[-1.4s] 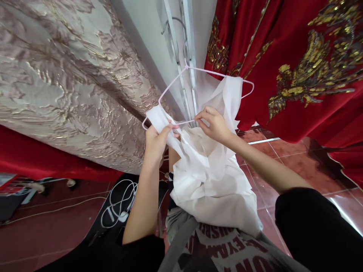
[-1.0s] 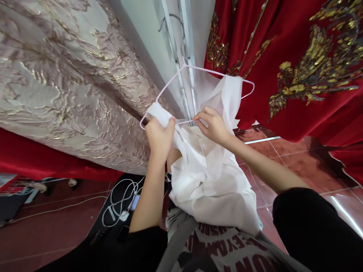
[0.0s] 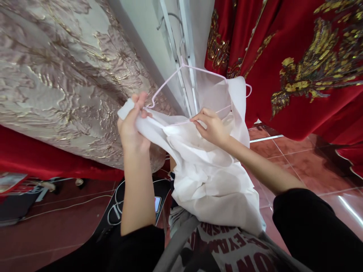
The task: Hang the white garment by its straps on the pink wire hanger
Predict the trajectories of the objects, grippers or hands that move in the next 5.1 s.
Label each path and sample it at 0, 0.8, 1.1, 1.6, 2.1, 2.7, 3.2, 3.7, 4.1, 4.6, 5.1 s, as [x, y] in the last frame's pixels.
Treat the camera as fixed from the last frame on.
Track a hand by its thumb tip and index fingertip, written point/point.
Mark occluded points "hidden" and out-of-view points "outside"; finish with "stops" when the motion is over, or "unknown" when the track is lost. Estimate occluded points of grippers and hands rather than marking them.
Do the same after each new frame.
white garment: [210, 163] [208, 167] [210, 167] [208, 168] [206, 167] [207, 171] [206, 173] [206, 169] [207, 168] [208, 169] [209, 166]
pink wire hanger: [191, 94] [186, 95] [185, 96] [184, 97] [182, 96] [186, 95] [184, 93] [191, 92] [193, 92] [191, 92] [186, 92]
left hand: [138, 103]/[135, 98] [152, 128]/[158, 133] [152, 129]/[160, 133] [150, 129]/[157, 133] [146, 128]/[154, 134] [152, 129]/[157, 132] [152, 130]/[157, 128] [133, 125]/[143, 121] [155, 109]/[147, 109] [160, 105]/[152, 108] [153, 103]/[142, 116]
right hand: [196, 122]/[191, 123] [227, 100]/[231, 97] [229, 91]/[229, 99] [231, 92]/[233, 101] [238, 79]/[249, 88] [249, 105]/[258, 115] unknown

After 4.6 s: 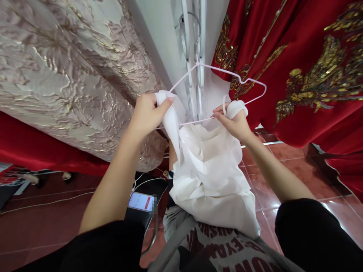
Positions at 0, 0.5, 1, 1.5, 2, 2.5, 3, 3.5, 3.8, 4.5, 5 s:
white garment: [211, 169] [213, 166] [213, 164] [215, 161] [211, 164] [212, 166] [206, 168] [208, 169] [207, 169] [212, 169] [212, 168]
left hand: [167, 103]/[160, 105] [162, 100]/[149, 112] [164, 103]/[158, 104] [165, 105]/[159, 100] [159, 107]/[154, 103] [175, 134]/[168, 130] [173, 135]/[172, 132] [183, 137]/[174, 131] [181, 137]/[174, 134] [150, 132]/[151, 129] [158, 127]/[165, 131]
right hand: [213, 113]/[214, 115] [254, 113]/[255, 112] [245, 96]/[248, 90] [240, 74]/[238, 71] [236, 81]/[243, 74] [207, 118]/[202, 119] [210, 128]/[201, 128] [210, 129]/[200, 129] [213, 128]/[204, 129] [212, 125]/[203, 123] [234, 105]/[247, 95]

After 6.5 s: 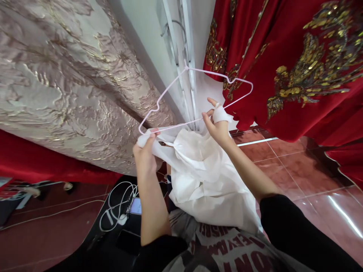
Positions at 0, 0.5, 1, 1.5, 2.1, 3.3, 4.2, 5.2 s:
white garment: [209, 172] [205, 169] [207, 168] [209, 162] [208, 161] [208, 165] stops
pink wire hanger: [192, 95] [193, 95] [194, 94] [189, 95] [187, 95] [192, 91] [190, 95] [182, 97]
left hand: [157, 134]/[155, 132] [148, 124]/[145, 126] [161, 108]/[158, 117] [151, 108]/[144, 116] [155, 110]/[153, 110] [172, 122]/[169, 121] [134, 125]/[141, 122] [150, 116]/[154, 131]
right hand: [203, 113]/[206, 100] [203, 117]/[207, 104] [206, 121]/[204, 116] [246, 87]/[245, 89] [235, 83]/[233, 93] [192, 119]/[187, 116] [196, 122]/[188, 122] [225, 95]/[229, 103]

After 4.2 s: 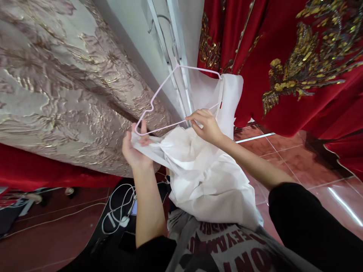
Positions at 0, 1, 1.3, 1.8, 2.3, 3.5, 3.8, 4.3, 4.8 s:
white garment: [208, 166] [204, 167] [204, 165] [203, 167] [204, 173] [206, 172] [204, 168] stops
pink wire hanger: [184, 94] [175, 96] [175, 96] [176, 92] [189, 89] [187, 91] [187, 92] stops
left hand: [128, 128]/[135, 124] [144, 118]/[149, 132] [144, 117]/[146, 131] [154, 131]/[149, 128] [149, 144]/[146, 140] [135, 144]/[127, 139] [127, 123]/[118, 113] [136, 120]/[134, 108] [121, 130]/[124, 101]
right hand: [192, 121]/[184, 122] [220, 92]/[225, 100] [240, 61]/[233, 76] [234, 100]/[245, 80] [202, 107]/[204, 93] [203, 112]/[208, 98] [203, 113]/[209, 101] [202, 114]/[208, 102] [203, 114]/[209, 105]

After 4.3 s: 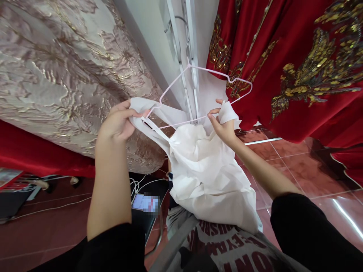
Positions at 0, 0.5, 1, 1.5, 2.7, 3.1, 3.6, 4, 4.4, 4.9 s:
pink wire hanger: [195, 92] [194, 94] [189, 96] [194, 93] [190, 92] [192, 89] [189, 95] stops
left hand: [145, 116]/[145, 104] [132, 125]/[136, 98] [156, 92]/[153, 67] [165, 109]/[164, 103] [147, 108]/[149, 113] [157, 115]/[149, 103] [180, 130]/[179, 129] [170, 130]/[165, 132] [169, 126]/[162, 125] [171, 121]/[165, 119]
right hand: [210, 114]/[216, 103] [211, 114]/[217, 106] [205, 117]/[209, 113] [209, 115]/[210, 111] [224, 65]/[224, 75] [203, 107]/[197, 103] [195, 121]/[192, 123] stops

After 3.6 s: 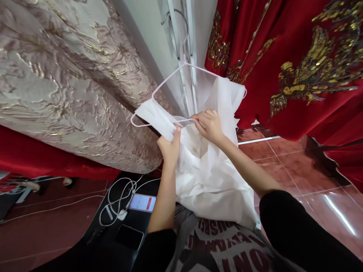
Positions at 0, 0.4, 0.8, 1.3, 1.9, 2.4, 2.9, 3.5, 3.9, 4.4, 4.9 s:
pink wire hanger: [188, 92] [188, 93] [189, 93] [190, 93] [188, 93] [188, 91] [168, 87] [172, 89] [171, 89] [174, 89] [187, 87]
left hand: [178, 129]/[178, 128] [168, 128]/[163, 131] [167, 125]/[160, 123] [169, 120]/[163, 117] [148, 107]/[146, 106] unknown
right hand: [193, 120]/[191, 121] [194, 121]/[191, 122] [195, 120]/[191, 122] [195, 121]/[192, 122] [194, 120]/[192, 123] [198, 120]/[191, 115] [200, 118]/[226, 99] [233, 107]/[228, 111] [213, 119]/[231, 107] [219, 102]/[232, 88] [254, 97]/[255, 90]

